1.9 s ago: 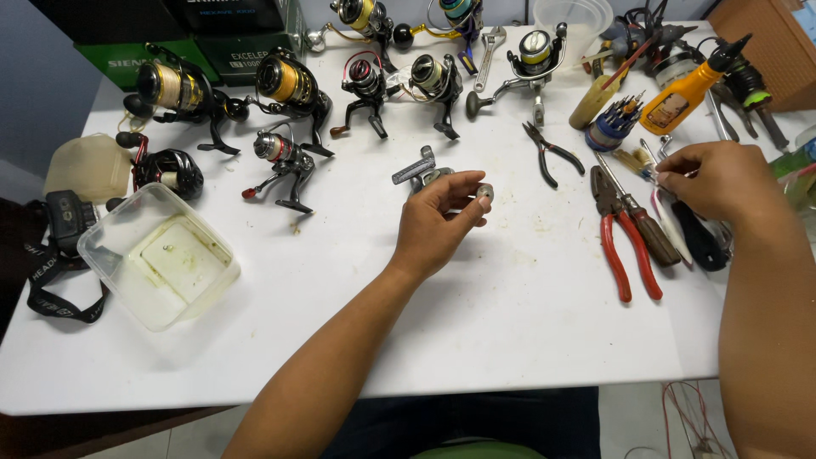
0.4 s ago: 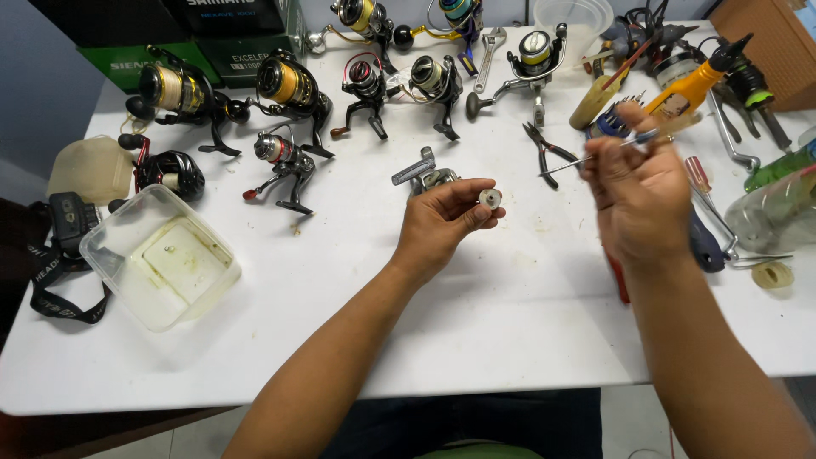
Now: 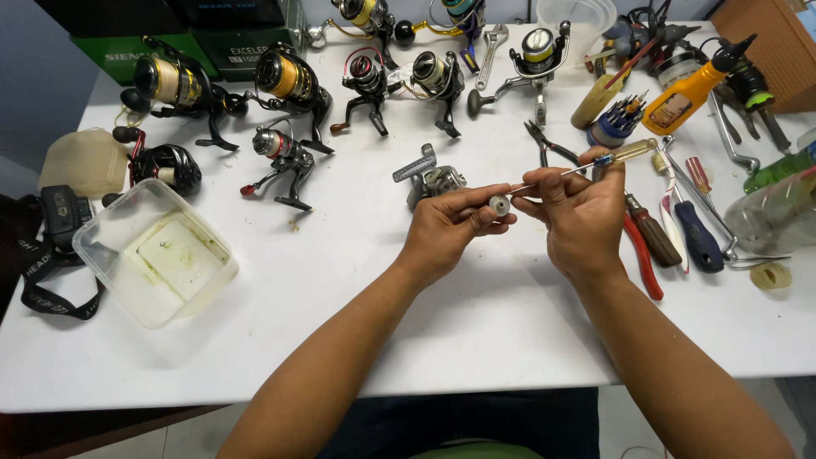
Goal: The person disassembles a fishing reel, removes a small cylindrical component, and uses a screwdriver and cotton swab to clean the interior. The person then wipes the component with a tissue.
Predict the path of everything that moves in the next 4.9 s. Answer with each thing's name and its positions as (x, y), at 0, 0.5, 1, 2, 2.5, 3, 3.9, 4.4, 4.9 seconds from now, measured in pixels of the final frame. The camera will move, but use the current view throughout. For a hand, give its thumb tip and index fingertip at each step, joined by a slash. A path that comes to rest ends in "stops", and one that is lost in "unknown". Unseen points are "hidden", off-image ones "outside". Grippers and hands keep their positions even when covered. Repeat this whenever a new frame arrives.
screwdriver with clear yellow handle: (593, 162) (594, 170) (586, 164) (595, 212) (598, 205) (595, 209) (587, 222) (595, 209) (585, 202)
left hand: (497, 208)/(504, 185) (497, 214)/(504, 189) (498, 218)/(510, 198) (497, 213)/(493, 191) (500, 210)/(493, 190) (500, 209)/(491, 186) stops
right hand: (560, 168)/(583, 160) (550, 177)/(584, 168) (538, 183)/(572, 165) (529, 208)/(576, 204) (537, 204)/(577, 197) (537, 202)/(574, 198) (510, 210)/(564, 199) (516, 199)/(534, 203) (511, 201)/(527, 206)

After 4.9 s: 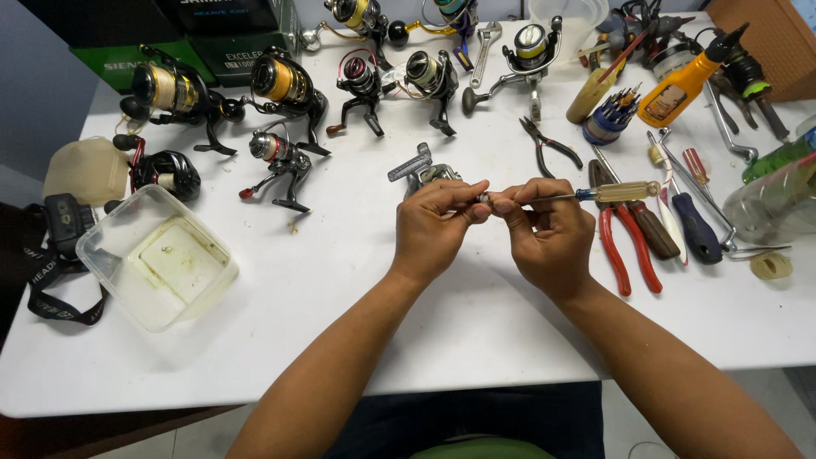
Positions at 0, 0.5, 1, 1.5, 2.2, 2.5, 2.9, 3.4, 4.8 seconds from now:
screwdriver with clear yellow handle: (576, 195) (576, 191) (578, 196) (581, 198) (581, 201) (574, 209) (593, 215) (593, 211) (573, 212)

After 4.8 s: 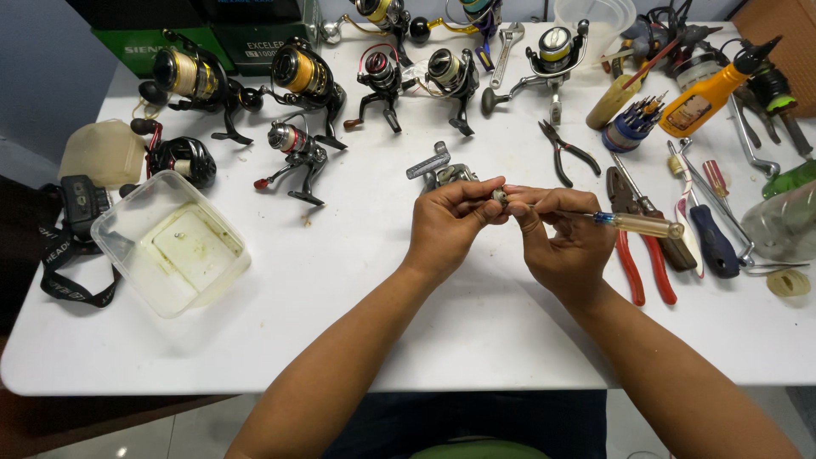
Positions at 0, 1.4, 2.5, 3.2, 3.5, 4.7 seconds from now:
small cylindrical reel knob: (500, 196) (474, 177) (393, 126) (419, 138) (462, 167) hidden
screwdriver with clear yellow handle: (597, 217) (583, 166) (489, 88) (519, 112) (559, 118) (503, 186)
left hand: (502, 200)/(500, 177) (476, 188)/(474, 165) (391, 136)/(385, 117) (419, 146)/(415, 126) (463, 171)/(463, 144) (517, 213)/(534, 197)
right hand: (514, 203)/(535, 210) (491, 182)/(517, 168) (404, 120)/(423, 101) (432, 129)/(453, 121) (491, 155)/(503, 147) (540, 222)/(536, 204)

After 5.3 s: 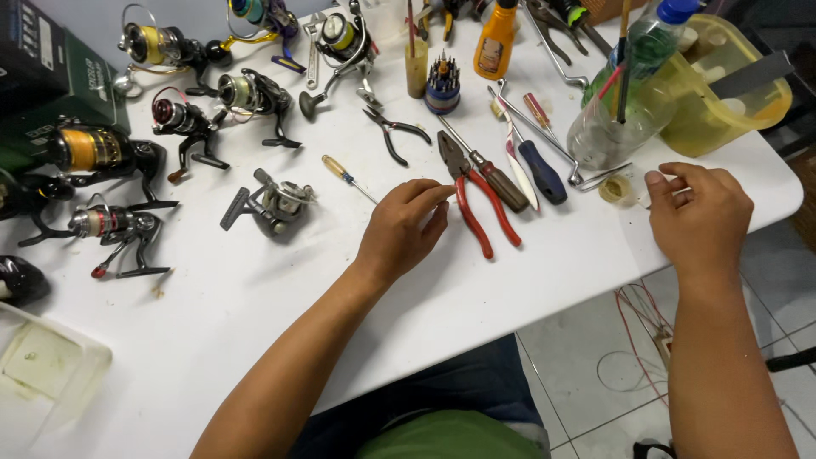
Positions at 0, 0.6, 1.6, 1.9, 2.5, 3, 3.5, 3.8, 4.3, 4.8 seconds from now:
translucent plastic blade case: (676, 186) (671, 205) (278, 243) (290, 235) (285, 239) (289, 244) (288, 239) (287, 244) (283, 249) (268, 263)
small white blade case cap: hidden (673, 167) (333, 195) (345, 198) (381, 183) hidden hidden hidden hidden hidden
thin metal cutter blade: hidden hidden hidden hidden hidden hidden (342, 201) (341, 206) (337, 210) (338, 218)
left hand: (443, 203)/(453, 187) (375, 210)/(383, 193) (329, 220)/(329, 209) (328, 222)/(333, 218) (318, 220)/(326, 217) (326, 227)/(330, 220) (320, 223)/(328, 218) (321, 226)/(329, 221) (324, 228)/(328, 220) (329, 231)/(327, 220)
right hand: (650, 174)/(660, 170) (695, 197)/(701, 174) (324, 202)/(326, 183) (340, 187)/(341, 179) (380, 180)/(374, 172) (333, 205)/(336, 205) (354, 180)/(354, 191) (350, 205)/(360, 189) (346, 211)/(344, 169) (350, 214)/(342, 183)

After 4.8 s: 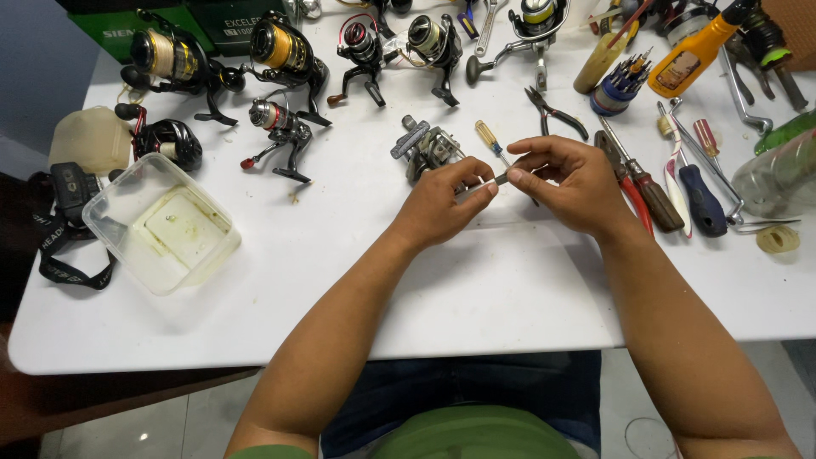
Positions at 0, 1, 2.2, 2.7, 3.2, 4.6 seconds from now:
thin metal cutter blade: (502, 179) (515, 172) (529, 146) (531, 142) stops
left hand: (496, 187)/(490, 178) (489, 179)/(488, 186) (496, 183)/(482, 161) (504, 195)/(481, 166) (505, 196)/(483, 178) (505, 188)/(489, 177)
right hand: (513, 178)/(513, 148) (539, 163)/(545, 123) (542, 168)/(536, 139) (519, 163)/(513, 148) (515, 163)/(513, 150) (519, 158)/(511, 148)

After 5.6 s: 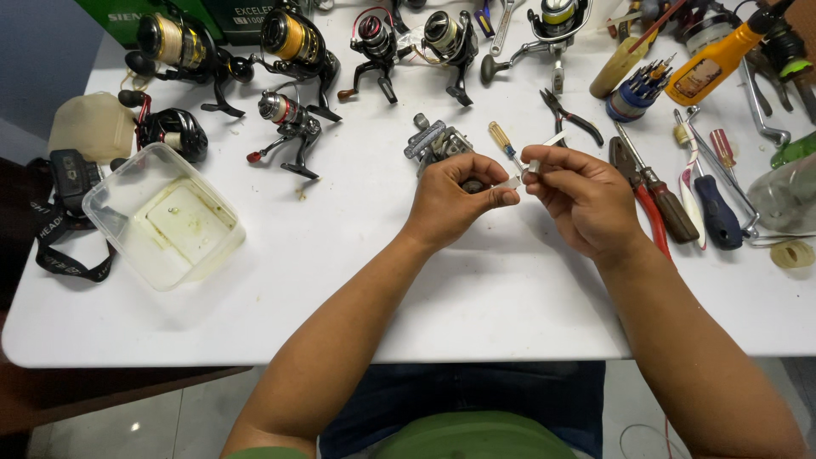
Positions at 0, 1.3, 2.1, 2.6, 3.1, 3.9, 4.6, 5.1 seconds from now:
small cylindrical reel knob: (473, 185) (475, 183) (472, 186) (473, 192) (475, 186) (501, 177) (495, 190) (502, 190)
translucent plastic blade case: (507, 185) (518, 175) (568, 157) hidden hidden (724, 133) stops
small white blade case cap: (532, 166) (532, 169) (603, 130) hidden hidden (713, 111) stops
thin metal cutter blade: (549, 143) (549, 143) (549, 143) (549, 143) (549, 143) (596, 124) (537, 179) (528, 175)
left hand: (520, 198)/(505, 180) (517, 186)/(507, 174) (519, 192)/(496, 149) (512, 194)/(498, 163) (482, 190)/(496, 161) (494, 165)/(512, 152) (489, 168)/(482, 187) (492, 182)/(501, 177)
right hand: (544, 170)/(530, 151) (529, 157)/(541, 160) (595, 129)/(604, 115) (719, 104)/(722, 88) (642, 106)/(648, 96) (579, 130)/(614, 75) (529, 178)/(527, 169) (535, 178)/(527, 167)

